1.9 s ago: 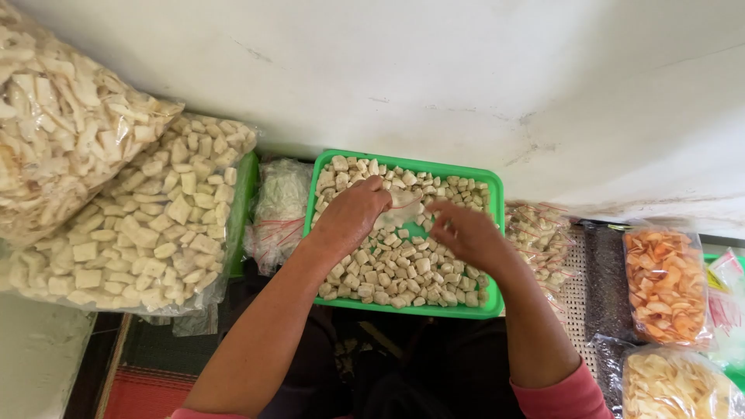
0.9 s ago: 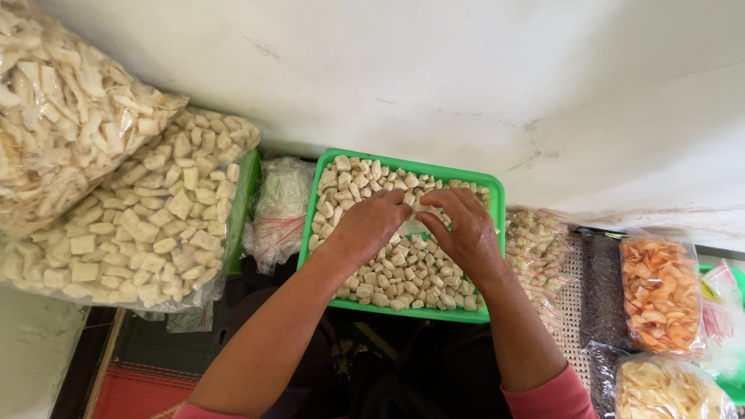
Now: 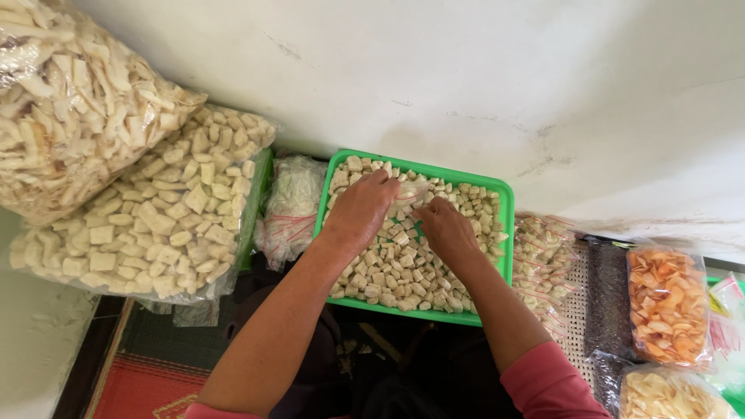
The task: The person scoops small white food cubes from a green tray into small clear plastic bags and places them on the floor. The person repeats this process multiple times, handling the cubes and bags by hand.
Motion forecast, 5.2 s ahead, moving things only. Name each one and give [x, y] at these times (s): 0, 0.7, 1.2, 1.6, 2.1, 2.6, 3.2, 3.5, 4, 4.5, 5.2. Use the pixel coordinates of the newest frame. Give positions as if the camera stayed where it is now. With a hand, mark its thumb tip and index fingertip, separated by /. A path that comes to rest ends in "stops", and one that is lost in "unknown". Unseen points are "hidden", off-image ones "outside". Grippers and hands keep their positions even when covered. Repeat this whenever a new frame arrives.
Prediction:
small clear zip bag with red seal: [410, 197] [406, 200] [412, 218] [409, 223] [412, 205] [410, 205] [409, 215] [414, 205] [403, 199] [410, 214] [404, 217]
left hand: [387, 199]/[391, 198] [384, 203]/[387, 204] [394, 217]/[399, 215] [392, 220]/[400, 214] [390, 209]/[391, 207] [387, 210]/[388, 209] [392, 216]/[398, 211] [389, 209]/[395, 208] [383, 203]/[384, 204] [390, 215]/[398, 212] [390, 215]/[398, 210]
right hand: [423, 225]/[416, 213] [414, 229]/[416, 220] [421, 209]/[426, 201] [419, 213]/[416, 208] [441, 217]/[433, 212] [424, 231]/[421, 224] [420, 209]/[416, 202] [443, 193]/[427, 190] [419, 229]/[414, 217] [413, 209]/[415, 193] [431, 210]/[407, 209]

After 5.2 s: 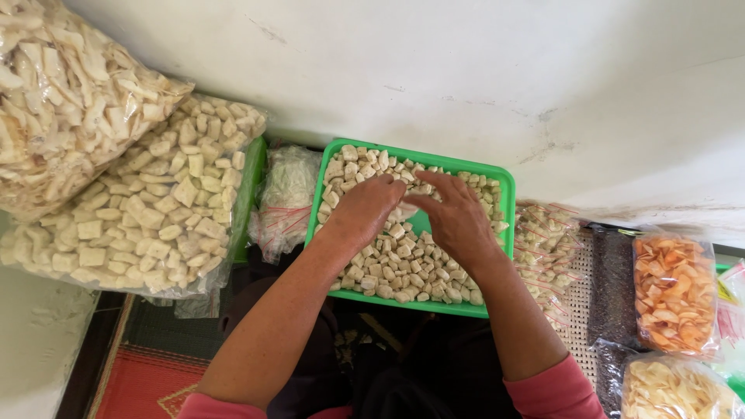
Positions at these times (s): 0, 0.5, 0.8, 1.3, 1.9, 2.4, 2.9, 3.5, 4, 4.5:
small clear zip bag with red seal: [403, 209] [393, 184] [390, 183] [403, 194] [407, 186] [407, 176] [389, 188] [402, 203] [395, 185] [395, 187]
left hand: [388, 207]/[396, 202] [376, 186]/[375, 187] [374, 187]/[373, 188] [381, 196]/[386, 197] [385, 188]/[388, 189] [378, 176]/[382, 169] [374, 189]/[376, 191] [389, 198]/[393, 202] [380, 185]/[380, 188] [378, 190]/[379, 190]
right hand: [430, 201]/[405, 201] [411, 219]/[403, 207] [413, 217]/[407, 209] [431, 188]/[422, 177] [433, 179]/[424, 172] [396, 223]/[404, 215] [430, 187]/[437, 174] [422, 193]/[408, 186] [419, 217]/[414, 205] [412, 221]/[403, 207]

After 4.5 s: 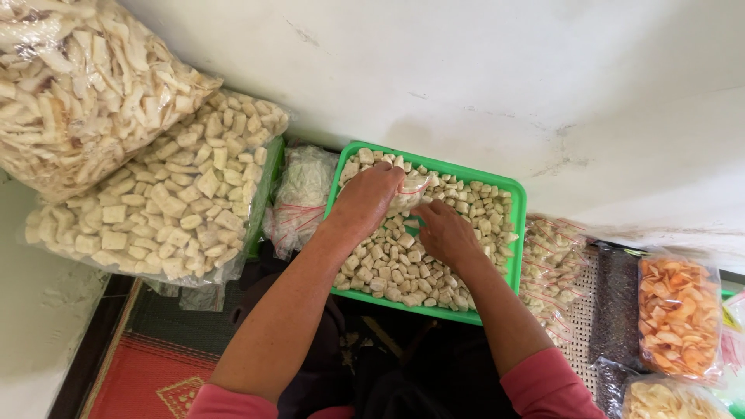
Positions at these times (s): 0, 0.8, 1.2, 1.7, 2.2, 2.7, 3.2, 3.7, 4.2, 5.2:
small clear zip bag with red seal: [411, 192] [417, 209] [415, 214] [419, 198] [409, 194] [417, 200] [416, 217] [412, 189] [412, 191] [414, 208]
left hand: [394, 193]/[395, 194] [396, 206]/[406, 205] [405, 207]/[412, 205] [391, 199]/[403, 200] [389, 196]/[395, 197] [394, 198]/[402, 200] [405, 206]/[413, 206] [396, 194]/[395, 192] [396, 194]/[395, 194] [396, 202]/[409, 199]
right hand: [423, 227]/[415, 213] [438, 198]/[432, 186] [428, 205]/[418, 197] [440, 194]/[438, 180] [424, 247]/[419, 238] [441, 203]/[448, 190] [428, 205]/[423, 196] [421, 219]/[418, 214] [408, 231]/[400, 226] [428, 199]/[418, 195]

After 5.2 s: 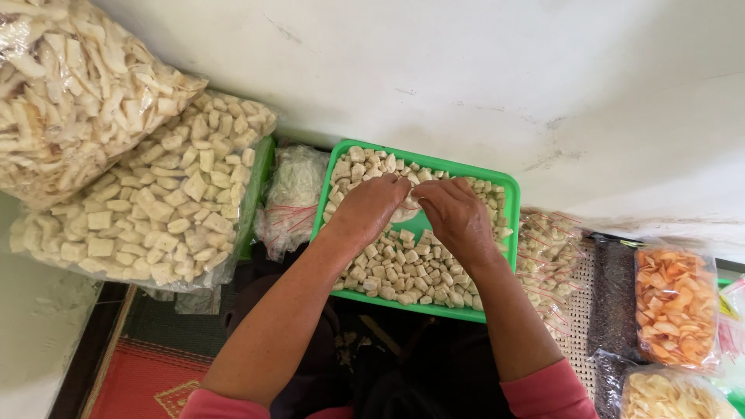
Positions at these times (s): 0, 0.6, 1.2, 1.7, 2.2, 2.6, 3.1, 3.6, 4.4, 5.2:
small clear zip bag with red seal: [406, 207] [404, 205] [396, 184] [396, 184] [398, 193] [409, 212] [405, 218] [406, 221] [411, 221] [426, 225]
left hand: [388, 202]/[400, 198] [386, 200]/[397, 196] [377, 189]/[381, 187] [381, 187]/[380, 188] [382, 195]/[384, 193] [395, 212]/[403, 203] [393, 212]/[401, 207] [393, 213]/[406, 207] [399, 219]/[406, 216] [424, 213]/[427, 212]
right hand: [419, 198]/[410, 194] [434, 201]/[411, 198] [398, 235]/[399, 228] [391, 239]/[397, 228] [419, 203]/[418, 193] [423, 202]/[422, 191] [416, 209]/[418, 201] [417, 208]/[418, 212] [422, 223]/[416, 212] [431, 222]/[437, 216]

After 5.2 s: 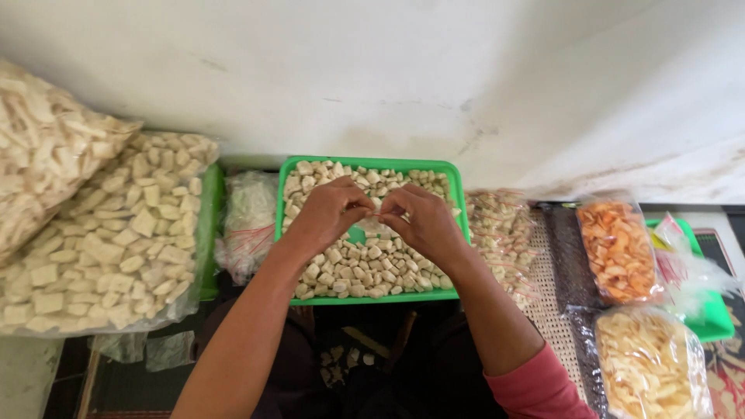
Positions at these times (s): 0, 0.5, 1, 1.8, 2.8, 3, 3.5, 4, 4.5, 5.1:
small clear zip bag with red seal: [375, 223] [376, 217] [373, 234] [541, 238] [525, 220] [515, 216] hidden hidden hidden hidden
small clear zip bag with red seal: hidden hidden hidden hidden hidden hidden hidden hidden [281, 218] [290, 178]
left hand: [371, 212]/[373, 211] [369, 205]/[375, 204] [367, 217]/[369, 213] [403, 242]/[406, 231] [382, 279]/[384, 258] [391, 286]/[390, 275] [484, 276]/[491, 263] [494, 257]/[505, 232] [445, 248]/[463, 248] [504, 244]/[503, 213]
right hand: [377, 219]/[381, 212] [386, 211]/[386, 193] [384, 220]/[379, 214] [560, 236]/[558, 231] [535, 221]/[530, 225] [533, 225]/[528, 215] [501, 165]/[492, 161] [283, 205]/[281, 195] [284, 217]/[296, 205] [284, 160]/[283, 165]

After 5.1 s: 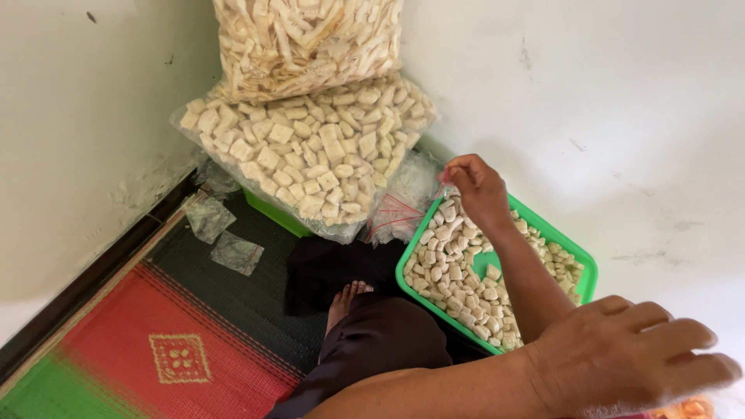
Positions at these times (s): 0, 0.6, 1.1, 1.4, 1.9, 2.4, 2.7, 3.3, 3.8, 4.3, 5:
small clear zip bag with red seal: [446, 185] [544, 257] [579, 251] [571, 266] [548, 264] [550, 257] [549, 263] [538, 278] [528, 260] [525, 256] [526, 262]
left hand: [702, 393]/[729, 365] [536, 271]/[555, 207] [566, 245]/[542, 256] [582, 245]/[549, 211] [550, 274]/[542, 265] [543, 272]/[527, 254] [540, 275]/[529, 258] [533, 272]/[533, 264] [515, 248]/[512, 250] [510, 242]/[507, 250] [507, 240]/[508, 248]
right hand: [454, 168]/[447, 171] [554, 232]/[552, 224] [617, 241]/[613, 235] [599, 247]/[599, 239] [601, 246]/[591, 234] [577, 263]/[569, 249] [556, 279]/[560, 273] [551, 269]/[549, 265] [566, 282]/[563, 267] [531, 302]/[527, 296] [548, 259]/[557, 251]

